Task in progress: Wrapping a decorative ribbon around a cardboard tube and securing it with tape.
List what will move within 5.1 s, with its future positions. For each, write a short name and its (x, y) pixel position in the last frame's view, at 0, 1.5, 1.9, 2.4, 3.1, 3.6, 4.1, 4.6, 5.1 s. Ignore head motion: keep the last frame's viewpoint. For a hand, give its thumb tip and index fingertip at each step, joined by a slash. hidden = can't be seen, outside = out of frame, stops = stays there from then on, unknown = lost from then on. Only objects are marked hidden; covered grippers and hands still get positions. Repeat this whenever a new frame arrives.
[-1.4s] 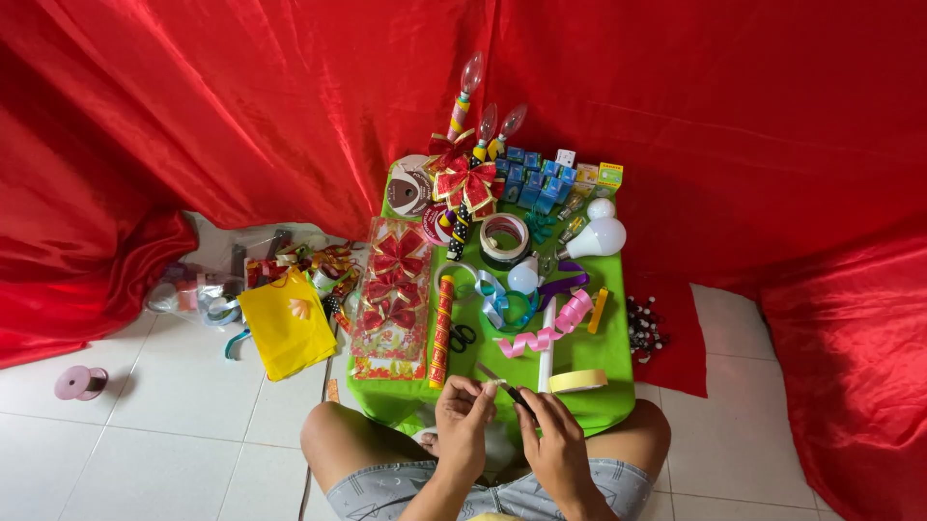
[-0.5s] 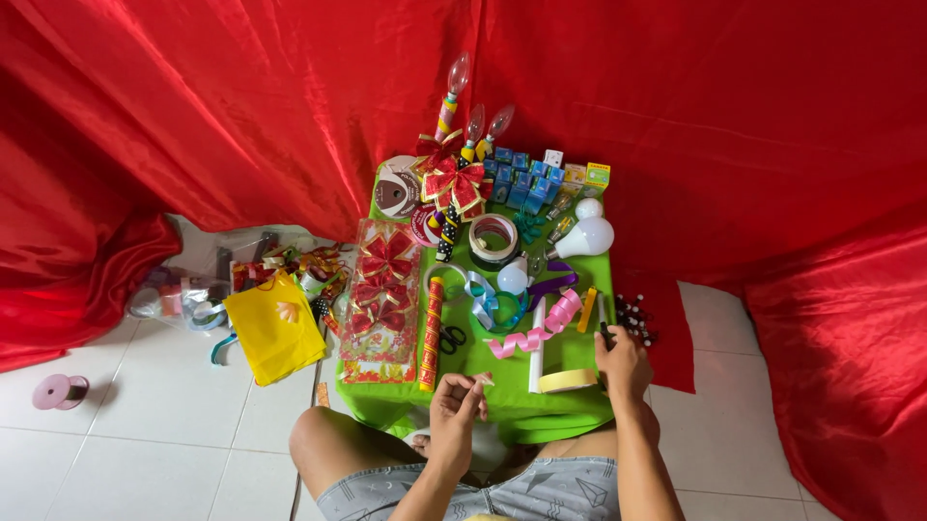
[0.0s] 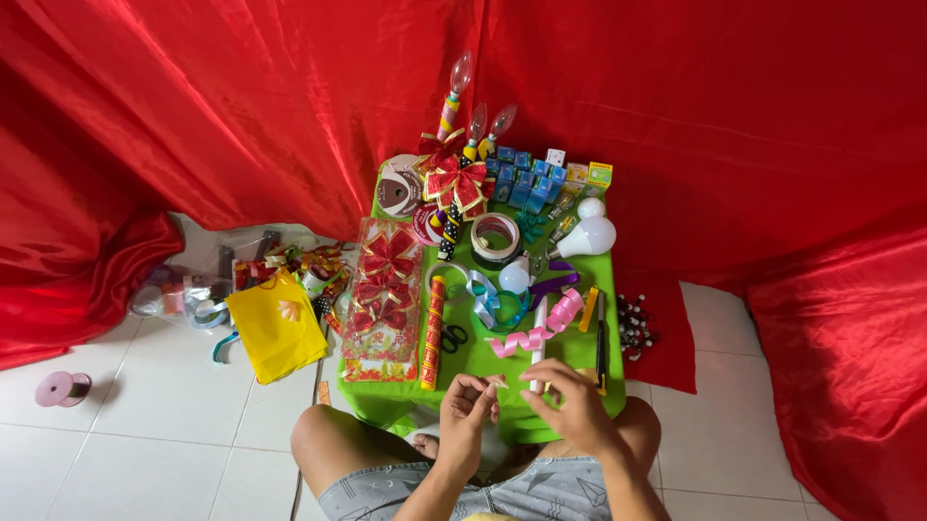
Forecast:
yellow tube wrapped in red and gold ribbon: (433, 333) (433, 333) (433, 333) (433, 333) (431, 326) (430, 324) (430, 335) (405, 342) (401, 354)
small piece of tape: (492, 381) hidden (508, 371) (507, 374) (483, 377) stops
small piece of tape: (501, 385) (577, 377) (571, 378) (563, 377) (551, 378) (546, 378) (532, 383) (478, 378) (472, 379)
left hand: (493, 390)/(483, 391) (503, 378)/(506, 369) (497, 380)/(500, 365) (502, 384)/(497, 367) (436, 336)/(418, 319) (437, 345)/(419, 332) (431, 347)/(429, 337) (408, 358)/(413, 341) (405, 368)/(409, 350)
right hand: (525, 397)/(521, 382) (582, 383)/(582, 378) (571, 386)/(571, 380) (564, 386)/(565, 379) (556, 389)/(556, 381) (553, 389)/(553, 381) (538, 394)/(537, 389) (487, 386)/(486, 381) (484, 390)/(480, 385)

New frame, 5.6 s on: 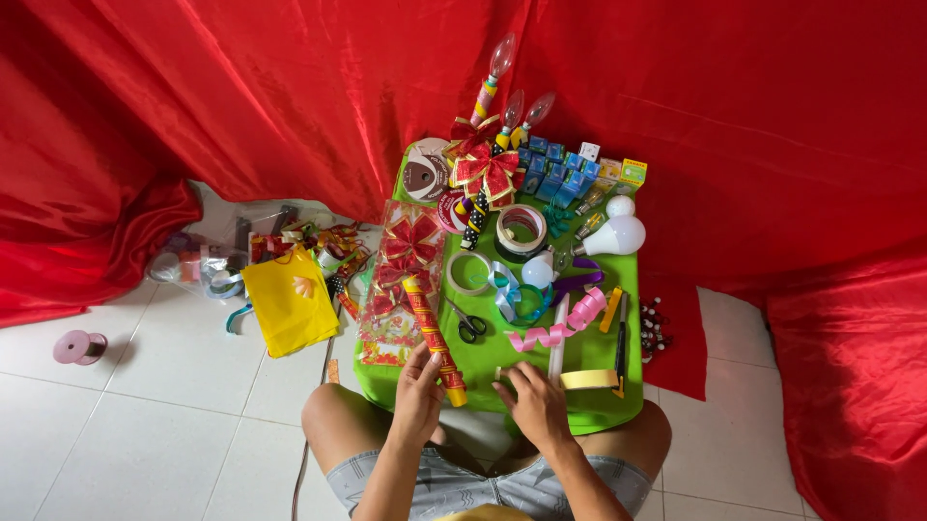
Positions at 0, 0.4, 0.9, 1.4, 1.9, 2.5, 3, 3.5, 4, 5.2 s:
yellow tube wrapped in red and gold ribbon: (433, 342) (457, 345) (472, 342) (475, 343) (475, 350) (476, 361) stops
left hand: (436, 357)/(439, 337) (463, 363)/(465, 341) (478, 362)/(479, 342) (483, 367)/(484, 345) (492, 373)/(489, 349) (481, 371)/(490, 360) (485, 378)/(492, 365) (489, 379)/(488, 354) (486, 377)/(486, 356) (467, 365)/(473, 353)
right hand: (497, 383)/(505, 374) (501, 405)/(493, 386) (498, 413)/(503, 382) (511, 415)/(512, 384) (513, 408)/(516, 381) (515, 411)/(522, 383) (522, 410)/(525, 389) (523, 408)/(534, 386) stops

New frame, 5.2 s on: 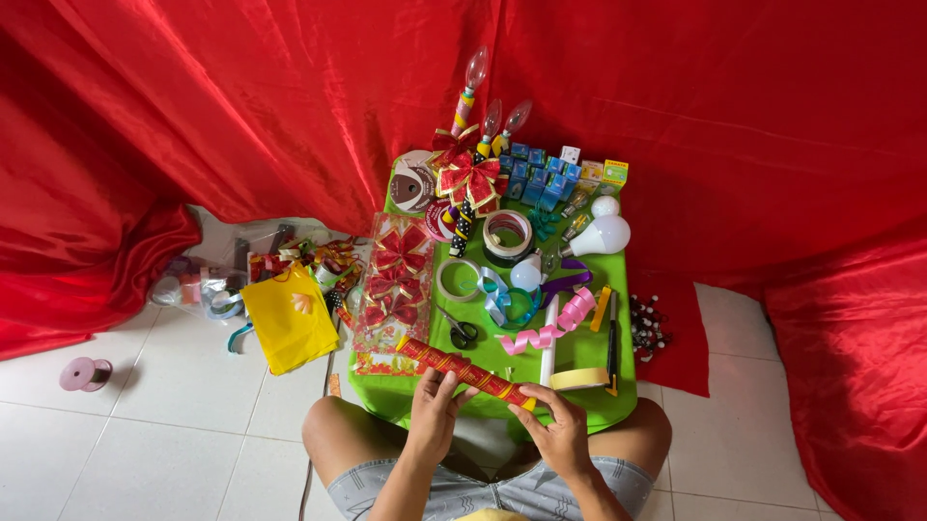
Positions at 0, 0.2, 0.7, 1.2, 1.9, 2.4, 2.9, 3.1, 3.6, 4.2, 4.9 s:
left hand: (452, 373)/(459, 361) (464, 382)/(468, 362) (469, 386)/(471, 372) (474, 392)/(473, 374) (477, 392)/(476, 369) (478, 398)/(477, 375) stops

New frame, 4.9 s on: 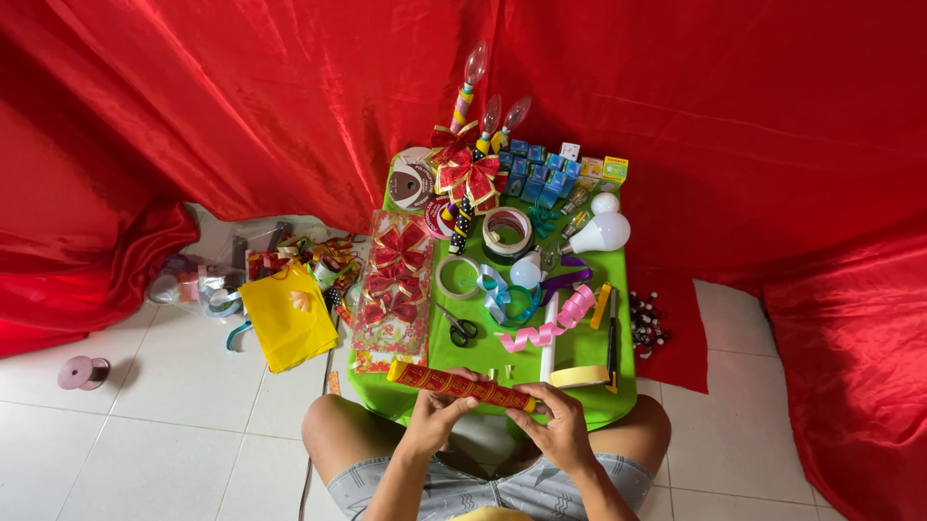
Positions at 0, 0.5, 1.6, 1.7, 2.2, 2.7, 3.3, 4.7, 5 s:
yellow tube wrapped in red and gold ribbon: (462, 386) (465, 385) (456, 389) (451, 391) (389, 384) (391, 389) (396, 390) (420, 417) (421, 409)
small piece of tape: (492, 372) (492, 372) (492, 372) (492, 372) (492, 372) (492, 372) (488, 376) (488, 396) (492, 397)
left hand: (476, 402)/(474, 379) (484, 406)/(475, 354) (509, 418)/(503, 394) (504, 418)/(498, 397) (441, 391)/(435, 382) (446, 397)/(436, 385) (450, 400)/(440, 387) (482, 409)/(464, 388) (483, 410)/(471, 392)
right hand: (507, 416)/(514, 391) (514, 412)/(524, 385) (507, 416)/(514, 399) (502, 417)/(508, 399) (504, 395)/(504, 378) (508, 389)/(499, 379) (492, 384)/(495, 385) (490, 406)/(491, 402) (502, 410)/(494, 403)

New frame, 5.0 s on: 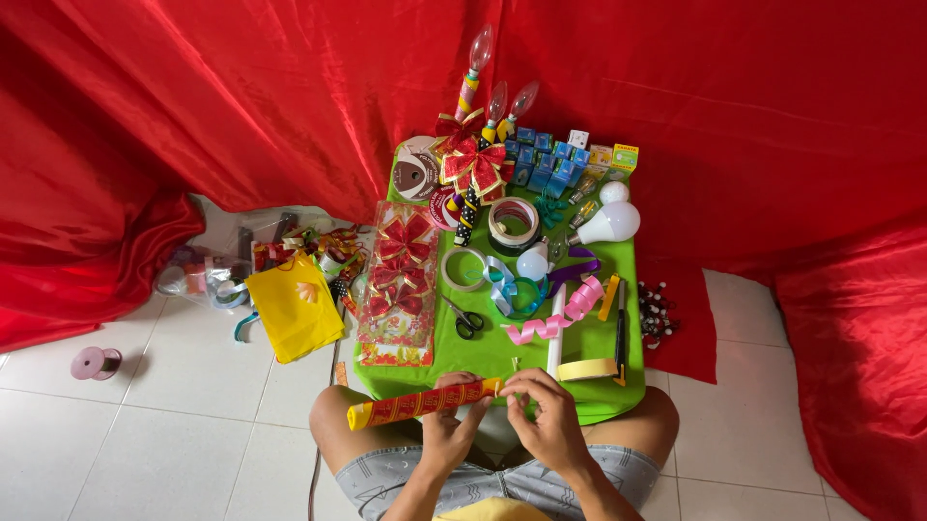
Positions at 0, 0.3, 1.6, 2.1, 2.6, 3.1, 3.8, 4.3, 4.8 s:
yellow tube wrapped in red and gold ribbon: (426, 402) (431, 393) (431, 389) (432, 395) (433, 395) (437, 400) (448, 410) (442, 358) (458, 330)
left hand: (488, 403)/(476, 385) (493, 409)/(479, 385) (490, 402)/(475, 382) (497, 405)/(481, 384) (497, 406)/(482, 385) (500, 410)/(491, 389) (507, 411)/(496, 392) (490, 388)/(489, 374) (475, 352)/(476, 325)
right hand: (508, 403)/(500, 396) (508, 403)/(503, 384) (515, 400)/(515, 399) (506, 398)/(507, 398) (503, 397)/(505, 397) (507, 400)/(508, 376) (513, 386)/(508, 383) (505, 383)/(498, 378) (498, 371)/(498, 359)

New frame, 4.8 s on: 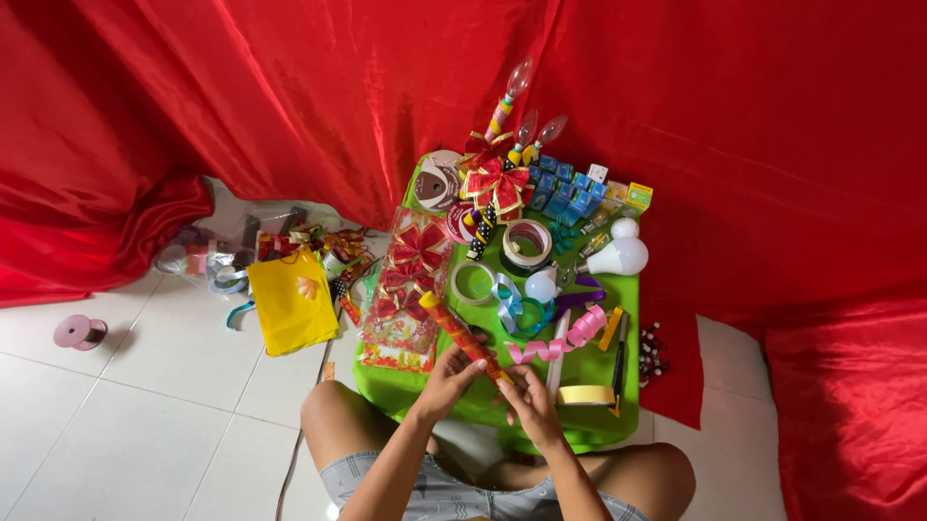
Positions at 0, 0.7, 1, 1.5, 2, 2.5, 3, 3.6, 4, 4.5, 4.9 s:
yellow tube wrapped in red and gold ribbon: (466, 342) (475, 345) (476, 342) (484, 341) (480, 335) (472, 342) (472, 340) (444, 338) stops
teal ribbon: (530, 321) (530, 321) (530, 321) (530, 321) (530, 321) (530, 321) (530, 321) (523, 317) (518, 315) (511, 311) (555, 298)
left hand: (482, 365)/(485, 339) (481, 364)/(482, 351) (487, 369)/(477, 354) (485, 364)/(488, 344) (485, 359)/(485, 342) (481, 355)/(485, 336) (483, 356)/(483, 344) (453, 344)/(457, 336) stops
right hand: (502, 386)/(502, 374) (496, 395)/(494, 379) (494, 399)/(495, 374) (496, 394)/(491, 377) (493, 394)/(491, 375) (489, 397)/(489, 375) (487, 400)/(493, 372) (490, 320)/(487, 306) (476, 291)/(475, 287) (496, 274)/(498, 259) (554, 323)/(555, 302)

